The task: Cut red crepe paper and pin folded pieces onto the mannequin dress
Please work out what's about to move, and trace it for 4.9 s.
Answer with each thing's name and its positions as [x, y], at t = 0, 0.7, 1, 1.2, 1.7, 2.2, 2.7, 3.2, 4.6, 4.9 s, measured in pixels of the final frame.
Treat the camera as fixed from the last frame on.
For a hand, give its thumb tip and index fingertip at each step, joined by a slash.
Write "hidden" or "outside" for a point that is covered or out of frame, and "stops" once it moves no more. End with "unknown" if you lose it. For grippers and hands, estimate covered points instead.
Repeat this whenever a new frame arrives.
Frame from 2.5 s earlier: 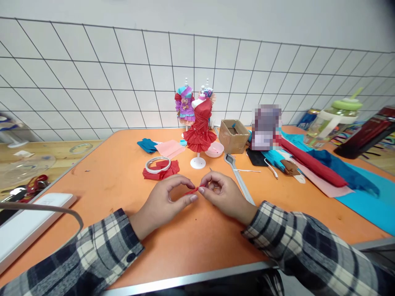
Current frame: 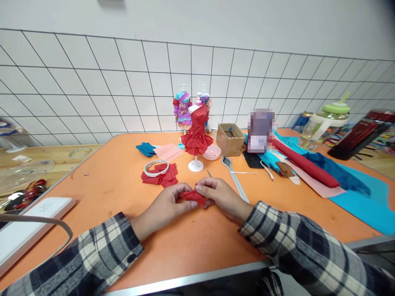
folded red crepe paper piece: [193, 197] [195, 191] [198, 179] [203, 139] [197, 141] [197, 142] [196, 143] [197, 144] [200, 139] hidden
left hand: [199, 204]/[195, 198] [194, 188]/[190, 189] [181, 178]/[181, 174] [178, 138]/[175, 130] [194, 138]/[197, 122] [196, 132]/[197, 127] [197, 133]/[192, 122] [198, 140]/[194, 122] [198, 140]/[194, 123] [185, 132]/[177, 120]
right hand: [194, 189]/[195, 191] [193, 187]/[193, 182] [200, 173]/[199, 172] [204, 143]/[205, 136] [200, 141]/[211, 141] [199, 141]/[211, 142] [199, 141]/[207, 143] [200, 140]/[206, 143] [207, 130]/[212, 134] [209, 148]/[212, 150]

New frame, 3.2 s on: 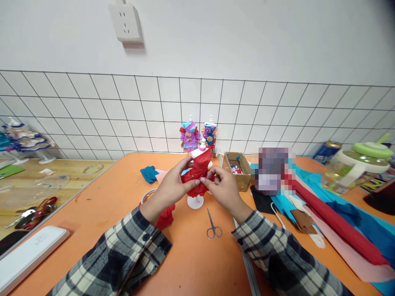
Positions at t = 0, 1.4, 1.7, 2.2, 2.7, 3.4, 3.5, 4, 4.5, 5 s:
small mannequin in red dress: [198, 173] [197, 172] [197, 172] [193, 172] [192, 172] [189, 176] stops
white tape roll: [151, 198] [151, 198] [153, 198] [156, 198] [154, 199] [155, 205] [155, 205] [152, 200] [155, 204] [158, 208]
left hand: [199, 180]/[197, 157] [200, 179]/[197, 159] [185, 171]/[180, 156] [163, 209]/[168, 203] [150, 207]/[155, 202] [154, 220]/[158, 206] [154, 217]/[159, 204] [156, 207]/[156, 204] unknown
right hand: [202, 179]/[209, 182] [209, 170]/[215, 174] [210, 189]/[214, 192] [189, 216]/[190, 205] [181, 221]/[187, 202] [164, 255]/[163, 233] [166, 254]/[164, 237] [172, 246]/[170, 235] [176, 232]/[176, 228] [174, 231]/[173, 216]

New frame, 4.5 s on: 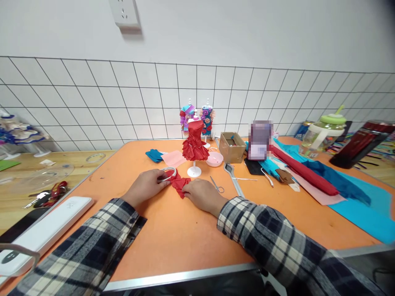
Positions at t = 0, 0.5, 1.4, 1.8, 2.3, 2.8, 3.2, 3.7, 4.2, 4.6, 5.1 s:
flat red crepe paper piece: [180, 186] [180, 188] [193, 194] [188, 187] [187, 199] [190, 198] [191, 209] [185, 202] stops
thin white tape strip: [244, 179] [244, 179] [244, 179] [244, 179] [244, 179] [238, 177] [240, 178] [239, 176] [213, 184] [200, 194] [201, 195]
right hand: [185, 194]/[184, 193] [184, 193]/[181, 184] [194, 191]/[191, 180] [196, 189]/[192, 182] [195, 195]/[192, 192] [240, 174]/[239, 175] [245, 176]/[244, 178] [246, 174]/[244, 176] [214, 186]/[215, 185] [204, 195]/[202, 194] [199, 197]/[196, 193]

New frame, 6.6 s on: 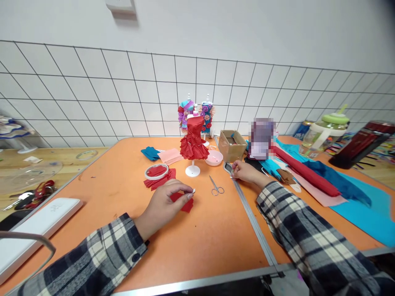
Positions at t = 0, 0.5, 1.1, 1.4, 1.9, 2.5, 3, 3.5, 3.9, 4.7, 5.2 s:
short white tape piece: [193, 191] [193, 189] [195, 186] [209, 177] [215, 168] [196, 192] [194, 194] [190, 187] [190, 189] [194, 196] [193, 192]
left hand: [191, 193]/[192, 195] [188, 193]/[193, 182] [190, 198]/[195, 182] [193, 192]/[195, 186] [193, 194]/[190, 200] [194, 197]/[198, 201] [192, 197]/[194, 204] [189, 194]/[194, 198] [191, 196]/[194, 203] [189, 200]/[193, 207] [187, 200]/[191, 210]
right hand: [233, 177]/[231, 171] [232, 171]/[234, 168] [201, 194]/[197, 194] [207, 177]/[207, 179] [213, 173]/[213, 175] [200, 192]/[199, 193] [197, 195]/[194, 196] [197, 195]/[192, 193] [197, 195]/[193, 195] [196, 199]/[197, 199] [196, 199]/[195, 196]

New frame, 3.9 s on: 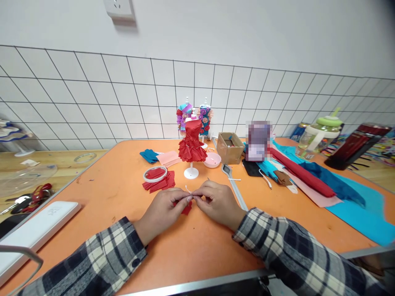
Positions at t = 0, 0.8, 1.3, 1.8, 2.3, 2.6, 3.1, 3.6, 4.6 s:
short white tape piece: [189, 191] [192, 198] [191, 194] [192, 198] [190, 192] [190, 196] [192, 187] [194, 189] [192, 191]
left hand: [189, 198]/[192, 205] [188, 202]/[191, 208] [186, 202]/[189, 212] [187, 204]/[191, 211] [187, 199]/[191, 205] [185, 202]/[191, 207] [187, 197]/[191, 205] [186, 203]/[187, 213] [190, 199]/[192, 210]

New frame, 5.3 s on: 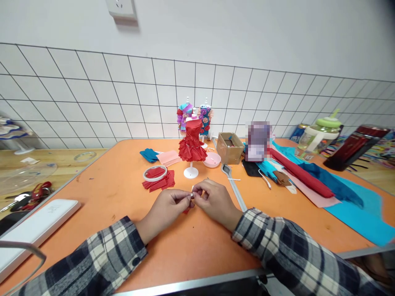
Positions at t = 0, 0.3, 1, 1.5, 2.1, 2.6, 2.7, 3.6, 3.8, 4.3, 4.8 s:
short white tape piece: [191, 194] [189, 191] [194, 195] [197, 196] [195, 188] [194, 184] [195, 184] [195, 190] [196, 189] [200, 185] [231, 139]
left hand: [192, 199]/[192, 211] [191, 196]/[192, 207] [188, 206]/[189, 214] [190, 206]/[196, 210] [189, 193]/[191, 197] [181, 185]/[184, 186] [180, 184]/[183, 186] [184, 187]/[186, 190] [182, 185]/[184, 188] [178, 184]/[181, 185] [180, 186]/[180, 187]
right hand: [196, 195]/[194, 195] [195, 194]/[191, 190] [197, 203]/[196, 202] [201, 193]/[200, 192] [204, 187]/[204, 187] [205, 185]/[205, 185] [205, 185]/[205, 185] [195, 189]/[196, 185] [196, 190]/[197, 185] [203, 184]/[200, 184] [237, 140]/[232, 137]

